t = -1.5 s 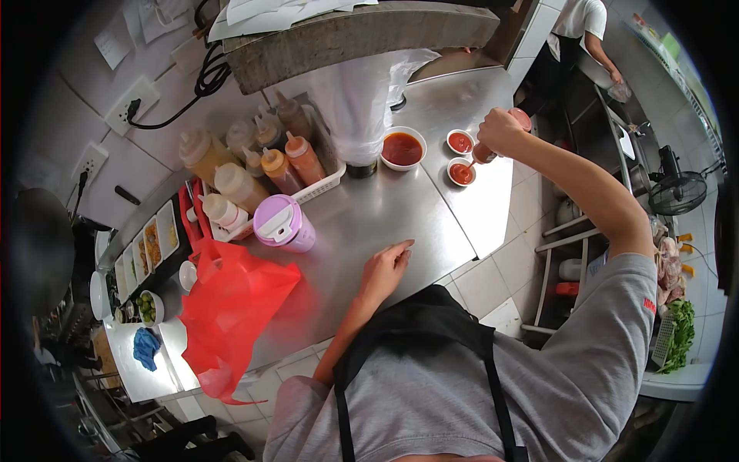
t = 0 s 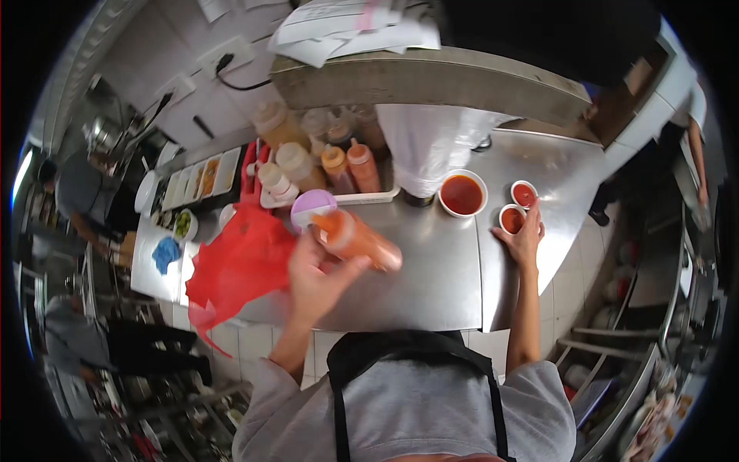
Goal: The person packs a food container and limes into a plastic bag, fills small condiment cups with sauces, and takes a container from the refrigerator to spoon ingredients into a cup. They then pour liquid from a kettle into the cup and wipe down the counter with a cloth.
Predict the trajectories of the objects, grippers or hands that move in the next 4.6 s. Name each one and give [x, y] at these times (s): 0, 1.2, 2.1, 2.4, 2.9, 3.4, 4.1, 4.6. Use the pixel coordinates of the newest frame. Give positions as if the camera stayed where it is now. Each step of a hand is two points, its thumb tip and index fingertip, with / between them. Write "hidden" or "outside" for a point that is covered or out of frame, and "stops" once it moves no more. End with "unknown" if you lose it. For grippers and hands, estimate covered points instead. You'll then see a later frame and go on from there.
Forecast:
orange-red sauce squeeze bottle: [358, 241] [363, 150] [363, 139] stops
left hand: [365, 258]/[341, 219] [384, 186]/[375, 162] [406, 316]/[403, 311] [416, 332]/[416, 324] [408, 299]/[413, 302] [383, 287]/[393, 283] [403, 297]/[409, 293] [213, 295]/[187, 302]
right hand: [494, 230]/[538, 199] [476, 282]/[481, 280] [377, 309]/[376, 299] [388, 301]/[365, 303] [399, 278]/[385, 287] [382, 301]/[375, 305] [385, 320]/[384, 316] [254, 307]/[228, 236]

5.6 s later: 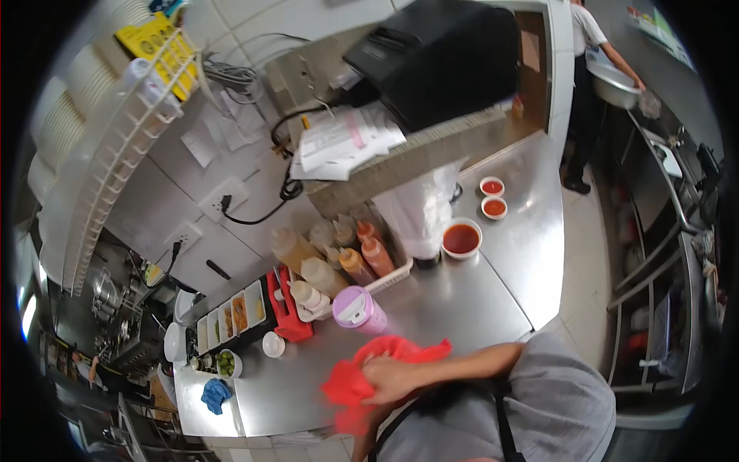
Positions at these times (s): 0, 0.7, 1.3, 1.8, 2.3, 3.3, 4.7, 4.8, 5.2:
red carrier bag with food: [372, 375] [542, 261] [468, 315] [442, 291] [452, 286] stops
paper order ticket: outside outside outside outside [550, 104] [535, 259] stops
left hand: [388, 383]/[354, 362] [540, 294]/[518, 253] [478, 326]/[465, 306] [432, 305]/[432, 289] [531, 312]/[534, 297] [534, 288]/[528, 259] stops
right hand: [362, 402]/[371, 383] [547, 239]/[550, 239] [484, 316]/[477, 305] outside [560, 123]/[555, 121] [542, 281]/[537, 276] [547, 290]/[538, 281] stops

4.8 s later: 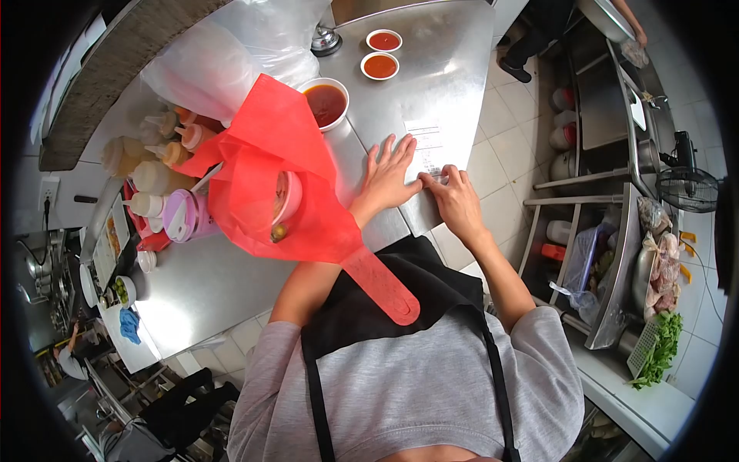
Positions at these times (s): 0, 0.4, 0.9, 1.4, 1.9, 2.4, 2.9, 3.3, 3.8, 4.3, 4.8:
glass refrigerator door: hidden hidden hidden hidden hidden hidden hidden hidden [586, 449] outside hidden
right hand: [437, 190]/[424, 176] [437, 188]/[428, 177] [436, 190]/[426, 181] [470, 165]/[466, 152] [444, 155]/[433, 142] unknown

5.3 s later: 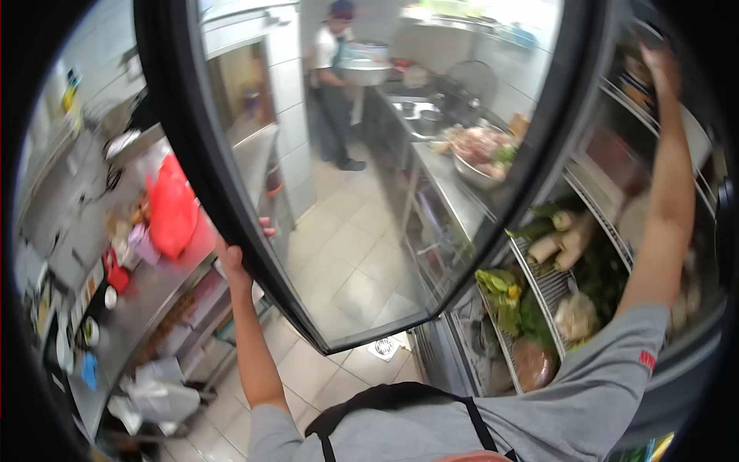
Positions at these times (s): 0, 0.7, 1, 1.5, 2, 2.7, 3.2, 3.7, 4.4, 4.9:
glass refrigerator door: [364, 162] [348, 233] [372, 342] stops
clear plastic jar of minced ingredient: [639, 67] outside [102, 391] [105, 367] [93, 334] [86, 317] stops
white round jar lid: [649, 35] [202, 290] [137, 364] [111, 361] [136, 290] stops
small white plastic spoon: hidden hidden hidden hidden [107, 335] [97, 318] [102, 316] [101, 317] [99, 303] [101, 292]
left hand: [230, 248]/[244, 214] [258, 275]/[242, 231] [114, 381]/[124, 341] [107, 372]/[111, 354] [98, 340]/[104, 328] [93, 317]/[104, 311] [98, 320]/[107, 313] [97, 320]/[106, 311] [95, 321]/[103, 310] [93, 327]/[102, 317]

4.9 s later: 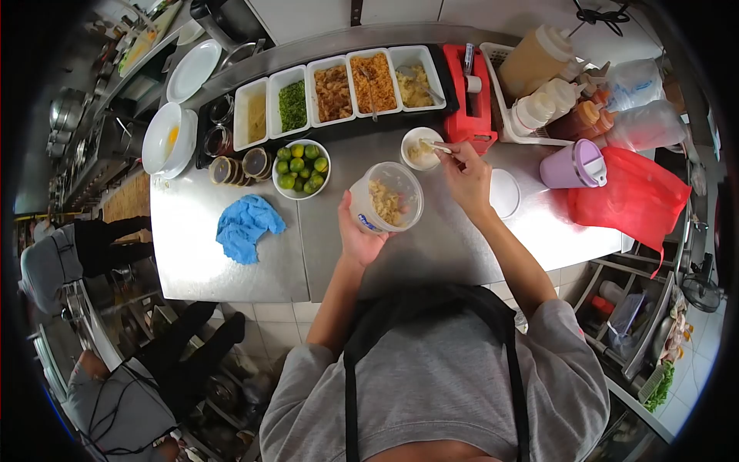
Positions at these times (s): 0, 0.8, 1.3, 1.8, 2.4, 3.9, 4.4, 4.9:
glass refrigerator door: [596, 438] [596, 438] [596, 438] [596, 438] outside outside hidden hidden
clear plastic jar of minced ingredient: [386, 199] [379, 211] [423, 223] [561, 368] hidden hidden hidden hidden
white round jar lid: [501, 193] [501, 193] [498, 207] [563, 358] hidden hidden hidden hidden
small white plastic spoon: [434, 147] [385, 201] [430, 214] hidden hidden hidden hidden hidden
left hand: [343, 192]/[385, 181] [335, 206]/[376, 189] [382, 206]/[421, 201] [551, 375]/[565, 337] unknown
right hand: [441, 151]/[447, 154] [439, 173]/[436, 158] [481, 227]/[500, 187] [541, 393]/[591, 366] unknown

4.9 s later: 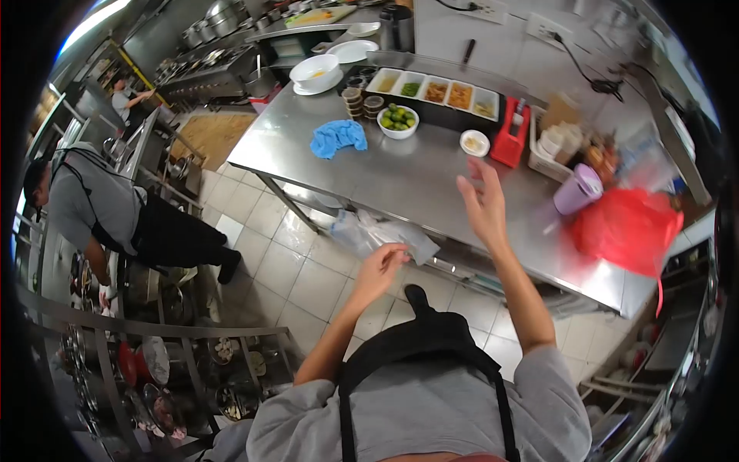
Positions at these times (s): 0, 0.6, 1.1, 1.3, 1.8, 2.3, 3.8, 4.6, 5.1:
small white condiment cup: [473, 143] [473, 143] [473, 143] [473, 143] hidden hidden [477, 144] [497, 161] [551, 247]
blue cleaning cloth: [338, 137] [335, 133] [270, 117] [284, 104] [271, 98] [249, 145] [342, 114] stops
steel kettle with black lid: [397, 28] [397, 28] [397, 28] [397, 28] [394, 30] [396, 23] [618, 324] [591, 293] [574, 287]
left hand: [400, 256]/[405, 249] [345, 133]/[347, 124] [261, 116]/[264, 113] [287, 104]/[288, 99] [272, 102]/[271, 102] [254, 158]/[249, 152] [488, 157]/[476, 133] [502, 175]/[506, 167] [540, 263]/[553, 250]
right hand: [463, 180]/[471, 159] [366, 43]/[369, 35] [385, 18]/[391, 18] [397, 13]/[407, 14] [385, 16]/[402, 22] [385, 9]/[392, 14] [644, 372]/[627, 373] [625, 319]/[605, 337] [597, 277]/[591, 304]

